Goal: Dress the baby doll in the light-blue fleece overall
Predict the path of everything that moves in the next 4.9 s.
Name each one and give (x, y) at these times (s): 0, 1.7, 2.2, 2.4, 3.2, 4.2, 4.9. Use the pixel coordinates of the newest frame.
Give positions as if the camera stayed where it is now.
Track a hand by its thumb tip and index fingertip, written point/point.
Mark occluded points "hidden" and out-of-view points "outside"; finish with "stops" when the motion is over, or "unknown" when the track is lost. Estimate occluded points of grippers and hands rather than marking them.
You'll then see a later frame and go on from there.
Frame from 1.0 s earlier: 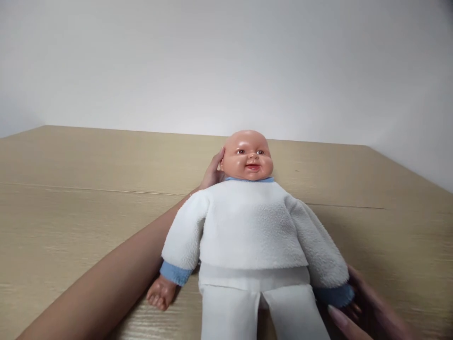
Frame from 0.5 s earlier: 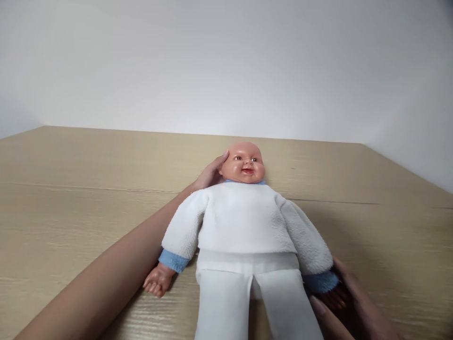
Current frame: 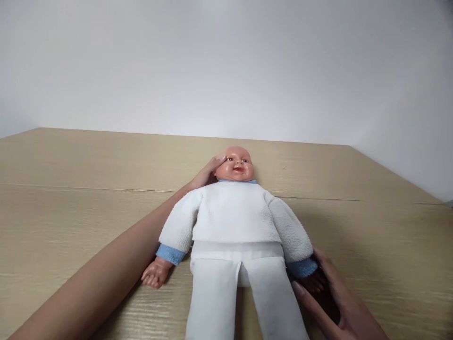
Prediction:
left hand: (227, 155)/(238, 158) (227, 156)/(236, 158) (226, 154)/(239, 163) (220, 155)/(230, 161) (150, 306)/(153, 271) unknown

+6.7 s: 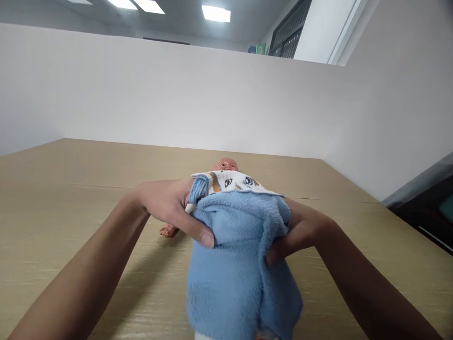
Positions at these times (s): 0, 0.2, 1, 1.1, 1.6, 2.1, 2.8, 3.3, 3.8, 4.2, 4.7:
light-blue fleece elephant overall: (241, 247) (241, 253) (246, 235) (242, 222) (253, 279) (231, 322) (225, 280) (220, 308) (222, 278) (224, 271) (234, 280)
left hand: (206, 250)/(218, 228) (218, 212)/(214, 215) (209, 235)/(206, 227) (202, 250)/(208, 230) (243, 304)/(245, 254) (218, 330)/(211, 307) (206, 275)/(205, 266) (204, 313)/(205, 313) (195, 288)/(188, 260) (191, 268)/(194, 252) (201, 250)/(202, 220)
right hand: (273, 279)/(231, 228) (278, 302)/(239, 272) (281, 268)/(241, 236) (269, 238)/(242, 222) (250, 281)/(237, 246) unknown

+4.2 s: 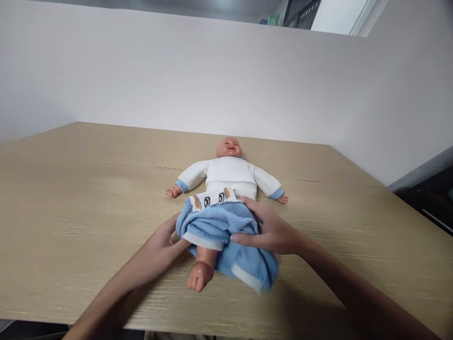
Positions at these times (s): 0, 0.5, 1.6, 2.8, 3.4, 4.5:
light-blue fleece elephant overall: (228, 233) (237, 239) (246, 240) (250, 239) (245, 231) (257, 275)
left hand: (200, 228)/(202, 219) (208, 214)/(209, 192) (248, 223)/(258, 217) (221, 258)/(251, 250) (235, 238)/(254, 227) (250, 270)/(244, 255)
right hand: (233, 243)/(227, 211) (254, 236)/(245, 217) (274, 251)/(260, 240) (289, 263)/(260, 251) (269, 242)/(257, 227) (267, 279)/(272, 256)

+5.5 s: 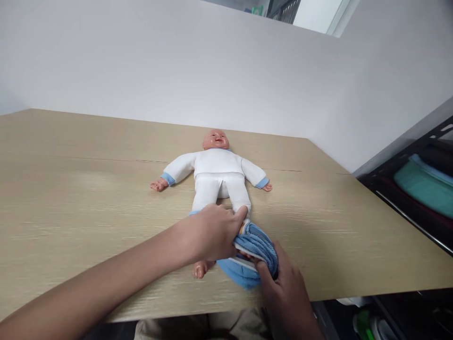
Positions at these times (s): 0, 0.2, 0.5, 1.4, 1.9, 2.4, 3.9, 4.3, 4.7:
light-blue fleece elephant overall: (249, 255) (246, 254) (246, 243) (235, 222) (223, 219) (225, 220) (221, 205) (218, 211) (218, 202)
left hand: (235, 248)/(241, 222) (232, 249)/(240, 226) (243, 248)/(243, 215) (224, 223)/(215, 215) (190, 213)/(193, 206) (197, 204)/(203, 192) (202, 178)/(204, 179) (194, 181)/(201, 180) (203, 164)/(207, 166)
right hand: (258, 257)/(256, 248) (254, 255)/(252, 238) (252, 250)/(257, 231) (259, 216)/(255, 210) (241, 192)/(241, 195) (246, 196)/(244, 197) (241, 178)/(244, 181) (242, 186)/(242, 191) (239, 174)/(242, 177)

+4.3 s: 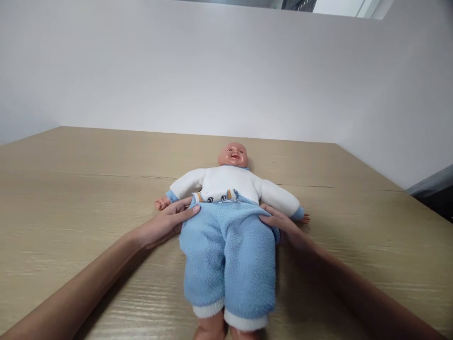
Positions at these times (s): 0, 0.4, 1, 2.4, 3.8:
light-blue fleece elephant overall: (229, 246) (229, 235) (229, 241) (226, 245) (230, 239)
left hand: (200, 207)/(210, 202) (212, 187)/(216, 187) (202, 199)/(213, 192) unknown
right hand: (259, 215)/(259, 219) (256, 199)/(259, 201) (266, 193)/(256, 191) (259, 205)/(256, 214) (270, 203)/(256, 194)

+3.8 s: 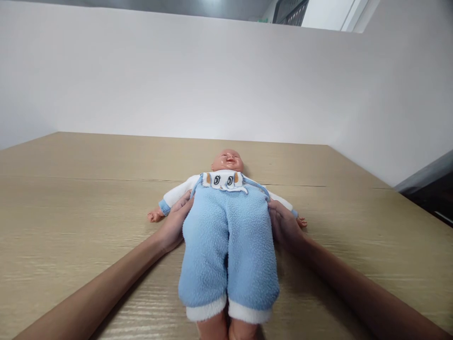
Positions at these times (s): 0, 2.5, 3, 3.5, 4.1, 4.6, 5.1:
light-blue fleece elephant overall: (229, 238) (226, 230) (226, 229) (230, 235) (235, 238) (230, 229) (229, 229)
left hand: (202, 195)/(206, 187) (205, 192)/(206, 184) (201, 190)/(205, 189) (198, 187)/(206, 185) (202, 185)/(206, 192) (199, 187)/(200, 184) (200, 188)/(200, 185)

